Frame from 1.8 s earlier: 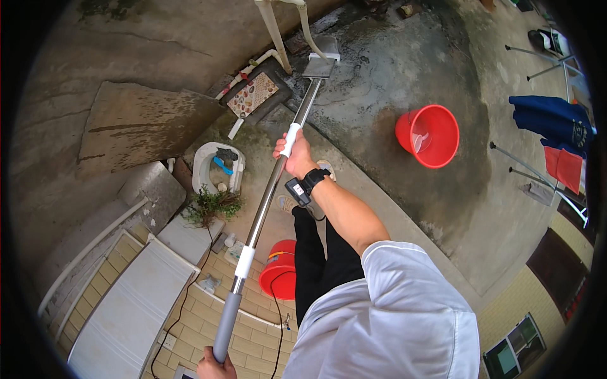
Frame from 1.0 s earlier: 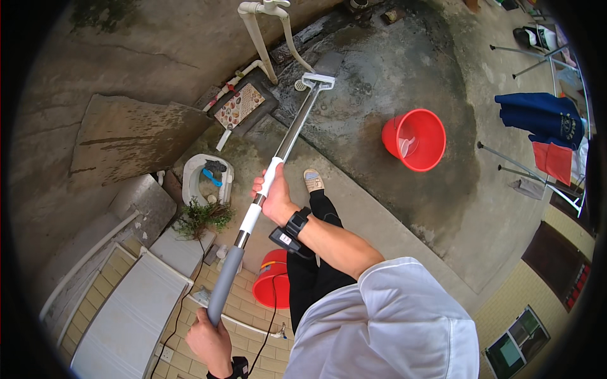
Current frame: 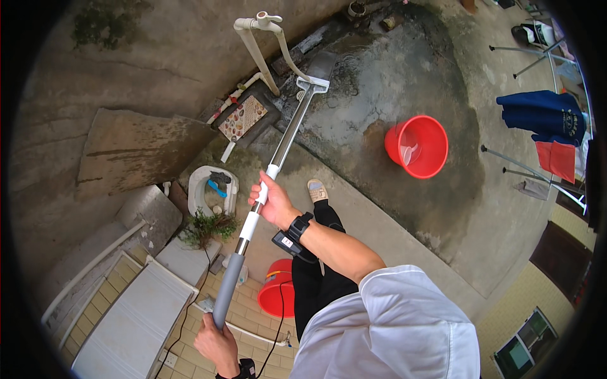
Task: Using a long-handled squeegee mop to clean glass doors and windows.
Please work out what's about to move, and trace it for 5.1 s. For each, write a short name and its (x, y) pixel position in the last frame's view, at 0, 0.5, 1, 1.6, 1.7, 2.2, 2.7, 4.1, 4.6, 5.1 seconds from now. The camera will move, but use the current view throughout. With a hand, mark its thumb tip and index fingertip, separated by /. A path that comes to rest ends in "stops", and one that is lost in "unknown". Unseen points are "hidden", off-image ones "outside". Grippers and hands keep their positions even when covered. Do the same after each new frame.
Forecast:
long-handled flat squeegee mop: (264, 189) (258, 201) (278, 197) (278, 196) (273, 196) (268, 190) (281, 206) (298, 218) (293, 209) (280, 202)
left hand: (223, 326)/(213, 321) (226, 349)/(219, 352) outside outside outside (241, 372)/(234, 372) outside outside (258, 364)/(253, 364) (249, 327)/(240, 329)
right hand: (261, 171)/(262, 181) (249, 197)/(251, 201) (288, 143)/(291, 145) (286, 149)/(288, 152) (279, 159)/(281, 162) (257, 195)/(260, 196) (281, 176)/(283, 178) (296, 187)/(298, 188) (289, 193)/(293, 195) (271, 202)/(274, 204)

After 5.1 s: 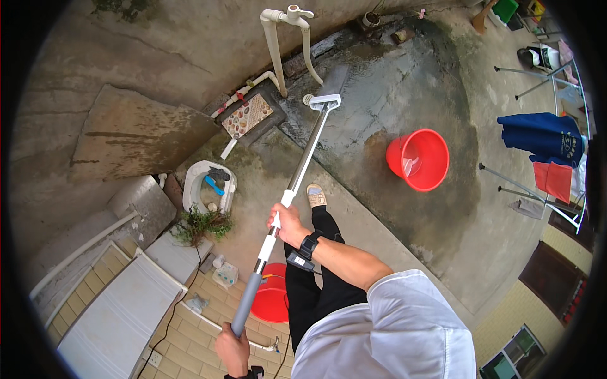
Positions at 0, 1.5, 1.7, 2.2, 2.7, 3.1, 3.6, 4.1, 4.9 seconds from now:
long-handled flat squeegee mop: (285, 204) (298, 205) (297, 203) (279, 199) (295, 202) (276, 197) (283, 202) (297, 194) (291, 186)
left hand: (244, 332)/(234, 333) outside outside (232, 347)/(224, 350) outside (227, 351)/(220, 355) (228, 370)/(223, 374) (227, 376)/outside (222, 358)/(217, 361)
right hand: (274, 203)/(277, 206) (310, 152)/(310, 154) (310, 153)/(310, 156) (271, 198)/(273, 201) (310, 145)/(311, 147) (271, 189)/(272, 192) (291, 164)/(291, 168) (310, 141)/(311, 144) (305, 137)/(306, 138)

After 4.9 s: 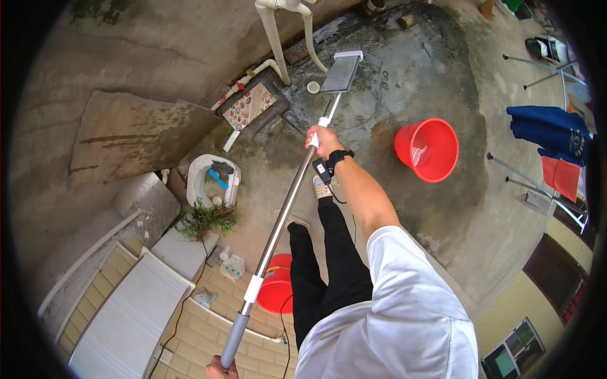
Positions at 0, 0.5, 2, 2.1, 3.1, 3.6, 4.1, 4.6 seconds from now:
long-handled flat squeegee mop: (296, 185) (284, 183) (279, 183) (279, 184) (288, 190) (306, 196) (298, 190) (288, 195)
left hand: (231, 359)/(226, 362) (221, 352)/(214, 354) (232, 368)/(225, 372) (232, 367)/(225, 371) (247, 356)/(239, 350) outside (260, 375)/(253, 369) (260, 362)/(251, 357)
right hand: (310, 130)/(311, 132) (282, 163)/(282, 168) (265, 186)/(270, 189) (263, 190)/(268, 193) (266, 210)/(272, 211) (317, 130)/(323, 132) (288, 182)/(292, 185) (273, 205)/(277, 206)

